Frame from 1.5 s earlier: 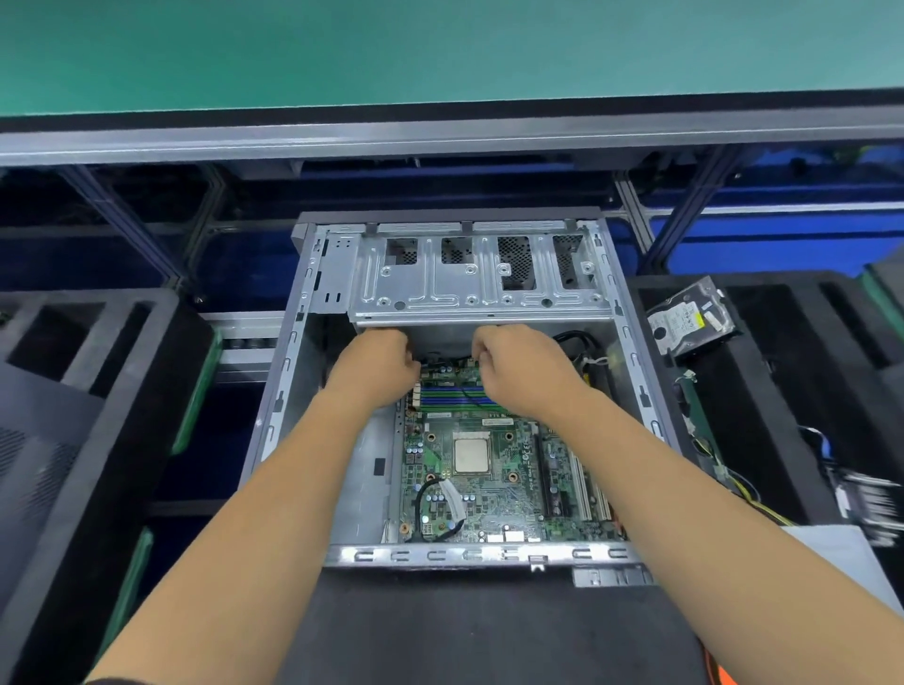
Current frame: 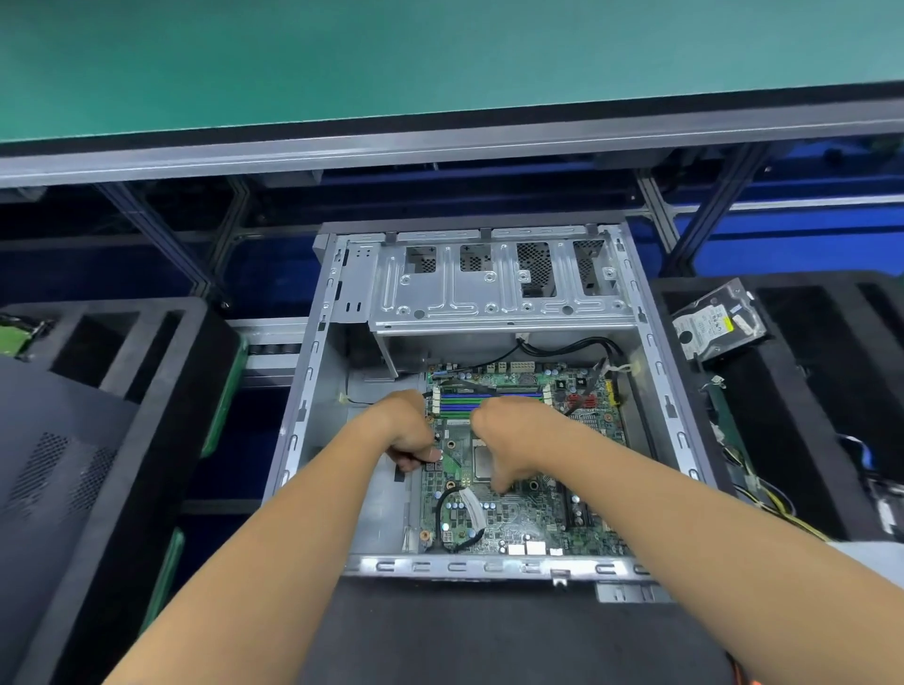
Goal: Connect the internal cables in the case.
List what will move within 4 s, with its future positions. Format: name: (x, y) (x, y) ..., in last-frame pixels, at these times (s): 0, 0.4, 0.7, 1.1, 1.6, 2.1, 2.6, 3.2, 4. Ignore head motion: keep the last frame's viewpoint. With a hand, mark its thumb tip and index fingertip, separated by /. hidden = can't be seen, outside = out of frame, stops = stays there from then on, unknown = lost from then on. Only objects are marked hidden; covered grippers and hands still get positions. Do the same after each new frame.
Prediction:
left hand: (434, 455)/(419, 454) (437, 455)/(409, 459) (437, 453)/(413, 459) (435, 452)/(410, 462) (464, 479)/(457, 488) (429, 529)/(429, 526) (420, 530)/(430, 532) (428, 522)/(432, 531) (430, 444)/(442, 449)
right hand: (492, 485)/(494, 442) (491, 491)/(486, 428) (492, 491)/(484, 428) (490, 494)/(483, 426) (506, 527)/(508, 518) (536, 539)/(542, 526) (544, 525)/(552, 520) (558, 525)/(567, 529) (543, 510)/(555, 517)

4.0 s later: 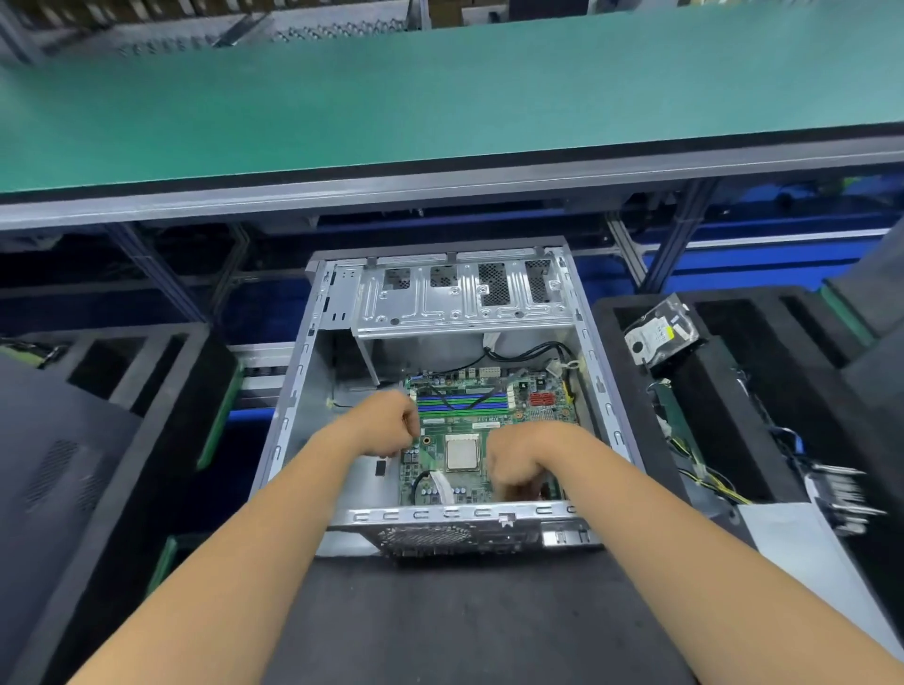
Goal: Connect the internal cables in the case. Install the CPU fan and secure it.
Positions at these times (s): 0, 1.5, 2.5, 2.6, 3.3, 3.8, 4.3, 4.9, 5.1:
black CPU fan with heatsink: (836, 497) hidden (809, 516) (809, 509) (821, 375) (623, 273) (434, 331) (466, 401) (465, 397)
left hand: (405, 433)/(415, 437) (713, 374)/(712, 371) (788, 450)/(778, 437) (791, 453)/(781, 440) (840, 421)/(813, 338) (658, 313)/(650, 232) (442, 370)/(424, 283) (413, 400)/(430, 373) (413, 389)/(405, 404)
right hand: (504, 486)/(514, 490) (752, 378)/(741, 379) (830, 526)/(782, 434) (830, 517)/(785, 428) (871, 393)/(859, 349) (648, 289)/(637, 226) (446, 362)/(437, 299) (466, 395)/(454, 366) (463, 400)/(460, 363)

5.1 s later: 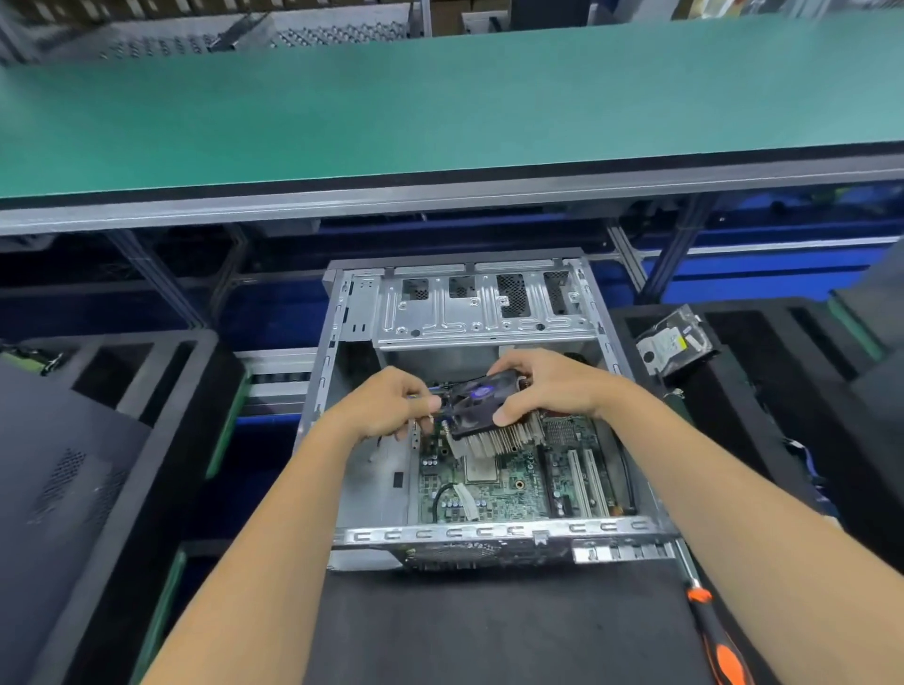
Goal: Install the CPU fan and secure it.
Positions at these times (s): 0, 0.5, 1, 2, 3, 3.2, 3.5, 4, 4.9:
black CPU fan with heatsink: (486, 410) (485, 417) (487, 439) (482, 447) stops
left hand: (437, 402)/(429, 418) (440, 385)/(433, 406) (442, 400)/(431, 420) (441, 422)/(443, 429) (460, 449)/(445, 425) (448, 410)/(433, 415) (454, 424)/(440, 430) (429, 390)/(412, 424) (421, 401)/(401, 424)
right hand: (492, 416)/(484, 377) (495, 446)/(477, 380) (504, 481)/(477, 405) (502, 484)/(466, 413) (490, 483)/(478, 417) (493, 486)/(475, 413) (490, 484)/(475, 412) (474, 492)/(455, 409) (485, 476)/(463, 418)

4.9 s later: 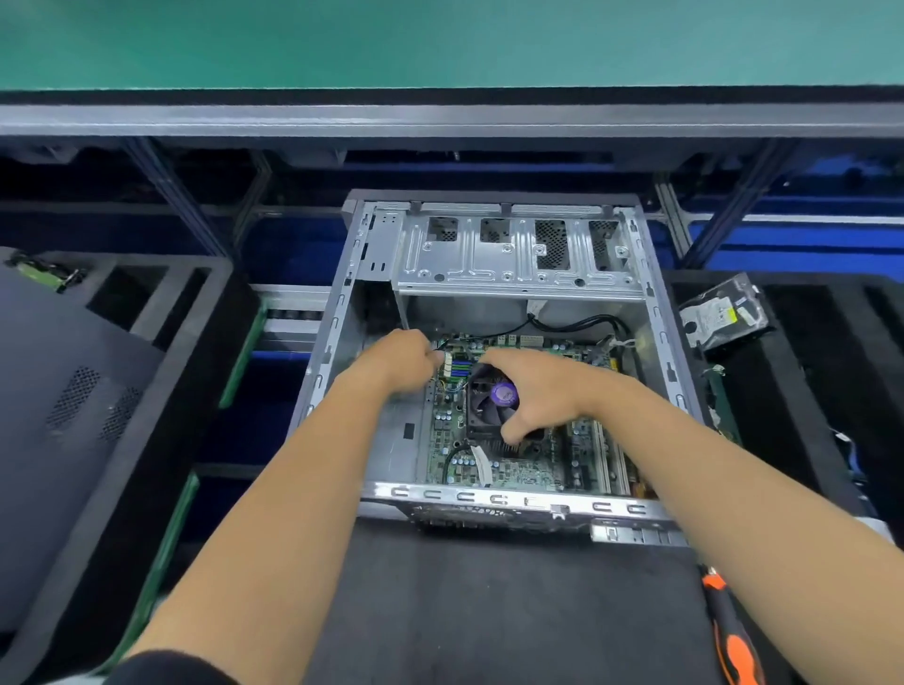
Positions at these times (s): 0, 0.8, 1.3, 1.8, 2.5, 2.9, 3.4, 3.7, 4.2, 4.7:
left hand: (439, 351)/(416, 374) (451, 340)/(424, 365) (451, 351)/(422, 372) (444, 383)/(433, 384) (479, 356)/(458, 381) (483, 380)/(458, 387) (424, 401)/(414, 403) (424, 381)/(431, 372) (451, 397)/(440, 381) (451, 401)/(434, 391)
right hand: (500, 437)/(483, 373) (490, 452)/(476, 377) (494, 454)/(470, 369) (501, 455)/(479, 381) (494, 457)/(470, 369) (493, 384)/(497, 385) (501, 373)/(513, 392) (500, 372)/(508, 392) stops

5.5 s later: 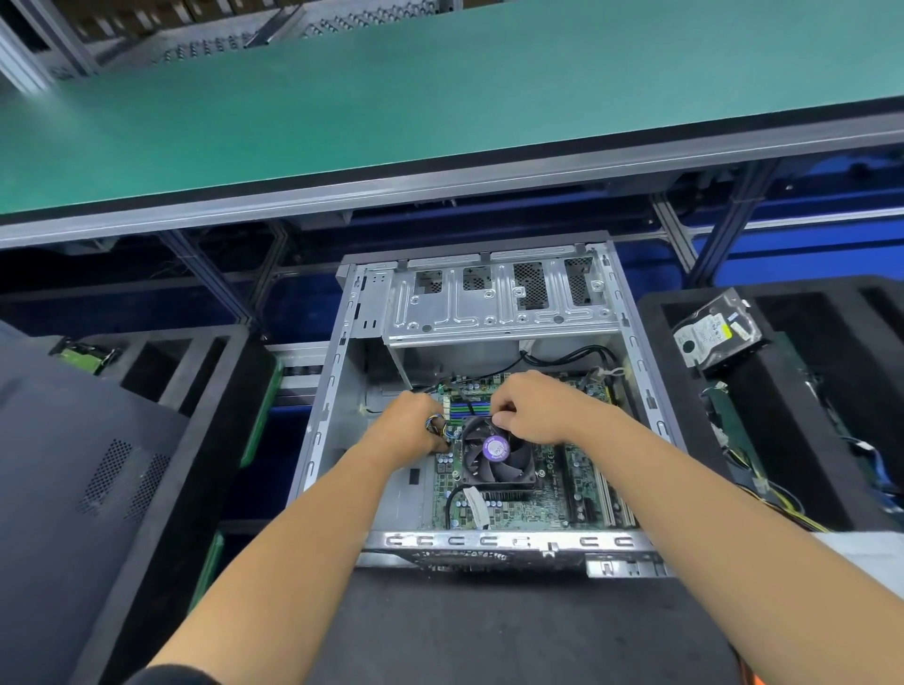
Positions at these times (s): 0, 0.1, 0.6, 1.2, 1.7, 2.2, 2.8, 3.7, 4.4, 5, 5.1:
left hand: (445, 444)/(435, 435) (445, 444)/(436, 433) (449, 446)/(436, 433) (447, 443)/(435, 431) (428, 426)/(435, 429) (439, 428)/(420, 433) (424, 422)/(435, 416) (412, 425)/(437, 425) (441, 439)/(441, 428) stops

